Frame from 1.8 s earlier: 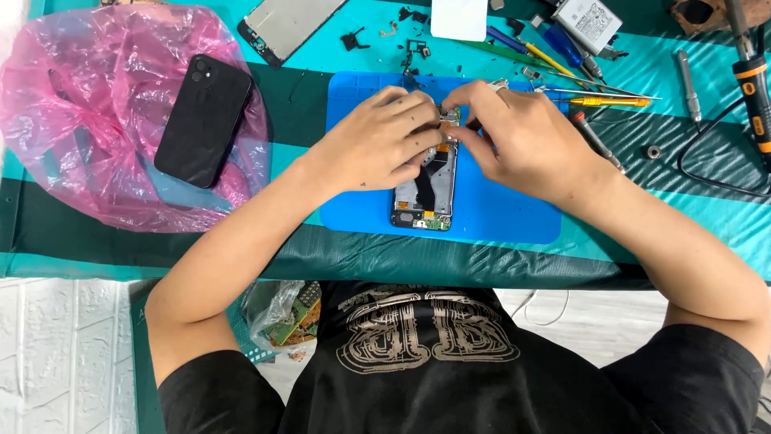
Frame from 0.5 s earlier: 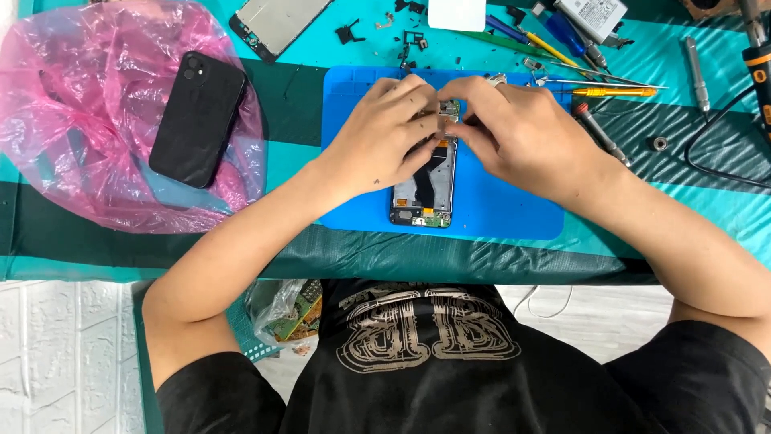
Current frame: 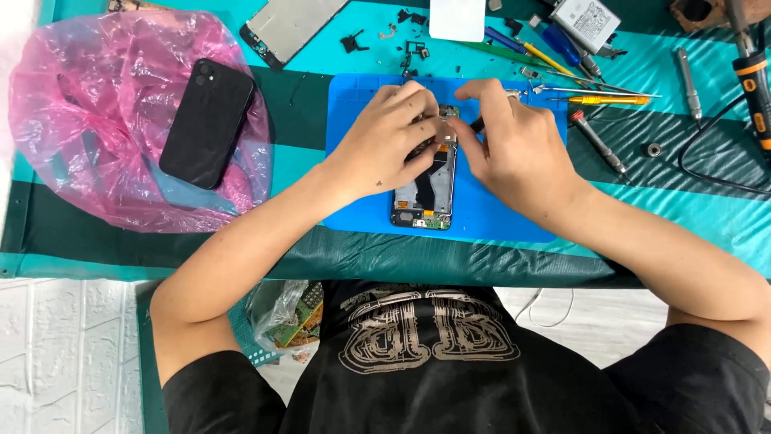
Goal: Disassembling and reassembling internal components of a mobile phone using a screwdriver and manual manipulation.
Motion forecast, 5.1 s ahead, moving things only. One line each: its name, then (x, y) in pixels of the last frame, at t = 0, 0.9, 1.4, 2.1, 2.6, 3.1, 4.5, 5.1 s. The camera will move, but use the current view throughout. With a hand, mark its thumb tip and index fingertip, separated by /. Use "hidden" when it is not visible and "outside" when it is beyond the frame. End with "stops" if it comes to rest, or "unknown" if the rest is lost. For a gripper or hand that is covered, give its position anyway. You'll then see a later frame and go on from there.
black precision screwdriver: (478, 123) (516, 70) (513, 71) (479, 80) (544, 79) (532, 103) (529, 120) (528, 123)
right hand: (450, 123)/(464, 96) (493, 61)/(518, 48) (483, 68)/(504, 56) (465, 81)/(471, 68) (538, 73)/(550, 61) (524, 97)/(535, 81) (526, 116)/(541, 112) (513, 125)/(533, 125)

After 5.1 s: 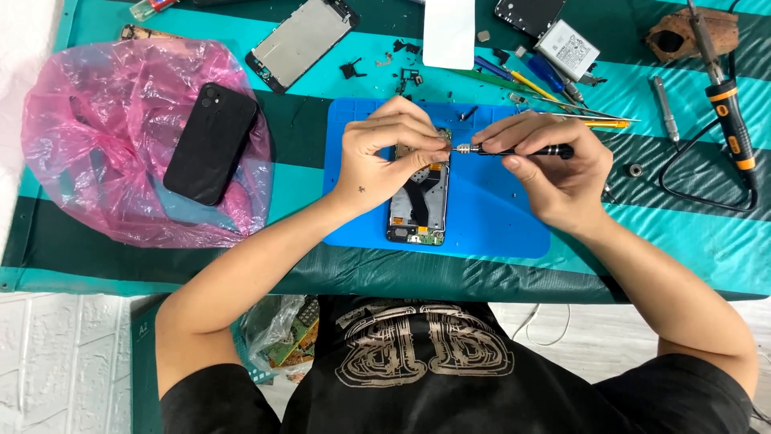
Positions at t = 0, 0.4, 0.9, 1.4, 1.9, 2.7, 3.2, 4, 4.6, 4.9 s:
black precision screwdriver: (512, 149) (508, 149) (517, 148) (516, 149) (527, 144) (482, 139) (461, 138) (442, 143) stops
left hand: (449, 149)/(446, 148) (451, 160)/(447, 151) (450, 157)/(451, 148) (448, 156)/(451, 147) (445, 171)/(449, 135) (424, 170)/(421, 156) stops
right hand: (498, 151)/(516, 151) (510, 148)/(525, 144) (518, 146)/(531, 143) (513, 148)/(529, 144) (529, 138)/(555, 118) (466, 141)/(475, 90) (444, 150)/(437, 90) (426, 157)/(403, 120) (421, 157)/(433, 128) (418, 152)/(424, 134)

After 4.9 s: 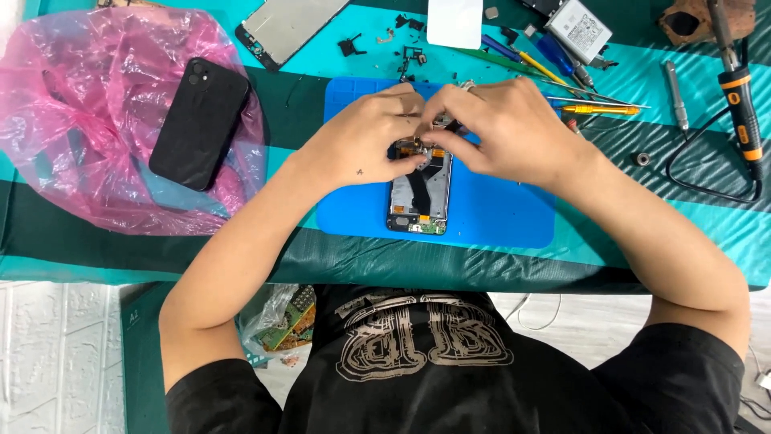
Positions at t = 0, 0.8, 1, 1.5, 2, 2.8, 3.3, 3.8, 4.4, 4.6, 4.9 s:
black precision screwdriver: (451, 125) hidden hidden hidden hidden (445, 134) (445, 129) hidden hidden hidden (459, 107)
left hand: (428, 158)/(424, 144) (428, 152)/(424, 137) (432, 150)/(428, 136) (430, 149)/(436, 131) (428, 150)/(413, 145) (425, 148)/(420, 149) (427, 148)/(425, 146) (425, 146)/(420, 140) (428, 158)/(409, 145) (424, 157)/(411, 144) (419, 154)/(414, 138)
right hand: (425, 136)/(432, 117) (427, 136)/(415, 122) (431, 140)/(415, 122) (433, 141)/(415, 118) (425, 137)/(406, 107) (432, 142)/(410, 96) (433, 136)/(411, 97) (426, 133)/(425, 117) (432, 131)/(419, 110) (431, 133)/(417, 118) (427, 132)/(416, 127)

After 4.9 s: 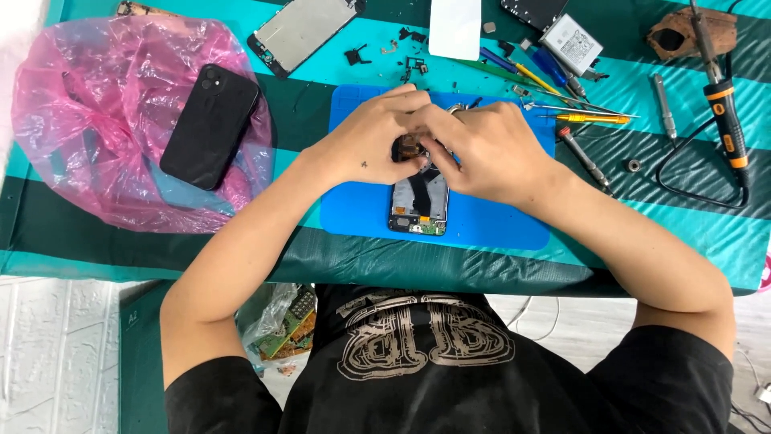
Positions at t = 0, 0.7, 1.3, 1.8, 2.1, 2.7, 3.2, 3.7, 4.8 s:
black precision screwdriver: (459, 111) (514, 125) (528, 154) (527, 137) (494, 122) (484, 131) (506, 136) (507, 134) (514, 137)
black dual-camera smartphone: (210, 127) (210, 127) (210, 127) (210, 127) (210, 127) (210, 127) (201, 122) (104, 140) (132, 156)
left hand: (421, 157)/(416, 141) (432, 162)/(455, 129) (429, 158)/(434, 146) (423, 160)/(429, 150) (409, 151)/(415, 139) (285, 97)/(269, 79) (207, 140)/(181, 99) (119, 162)/(103, 113) (138, 45)/(159, 42)
right hand: (429, 135)/(418, 129) (487, 130)/(490, 119) (515, 164)/(524, 162) (505, 162)/(516, 162) (484, 167)/(494, 161) (471, 167)/(480, 162) (506, 155)/(519, 152) (508, 158)/(519, 150) (506, 167)/(505, 159)

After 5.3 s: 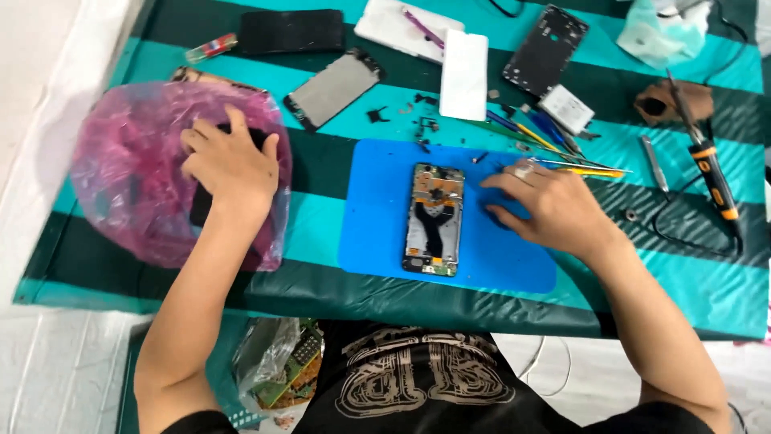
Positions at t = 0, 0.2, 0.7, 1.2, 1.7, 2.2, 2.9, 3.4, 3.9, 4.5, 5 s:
black precision screwdriver: (513, 183) (523, 181) (556, 175) stops
black dual-camera smartphone: (224, 178) (236, 168) stops
opened phone with exposed circuitry: (434, 219) (434, 219) (441, 212) (447, 212) (454, 203) (448, 200) (443, 207) stops
left hand: (275, 134)/(229, 110) (383, 159)/(368, 113) (414, 274)/(449, 149) (419, 274)/(460, 150) (451, 233)/(446, 114) (437, 190)/(436, 152) (426, 192)/(428, 169) (438, 187)/(447, 172) (440, 193)/(443, 187) (436, 189)/(443, 190) (443, 188)/(442, 191)
right hand: (489, 209)/(488, 192) (460, 227)/(464, 185) (452, 284)/(453, 165) (457, 280)/(455, 161) (456, 273)/(482, 172) (452, 271)/(475, 162) (451, 277)/(457, 158) (453, 279)/(461, 156) (458, 231)/(461, 180) (473, 198)/(469, 198) (472, 201)/(467, 199)

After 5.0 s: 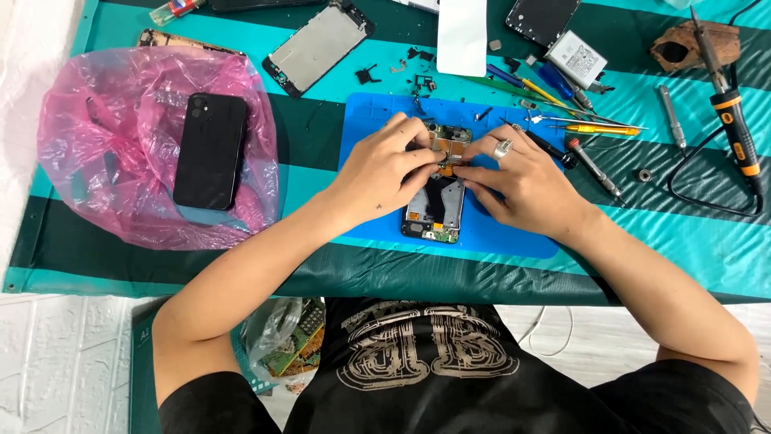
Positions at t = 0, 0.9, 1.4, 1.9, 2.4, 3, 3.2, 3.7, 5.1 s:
left hand: (433, 163)/(432, 166) (439, 160)/(431, 164) (439, 160)/(435, 160) (436, 158)/(435, 159) (356, 102)/(372, 94) (360, 113)/(375, 115) (362, 119)/(374, 118) (358, 111)/(370, 118) (427, 165)/(429, 156)
right hand: (466, 176)/(460, 174) (482, 170)/(460, 168) (486, 171)/(459, 168) (498, 160)/(463, 160) (488, 164)/(458, 152) (480, 174)/(459, 168) stops

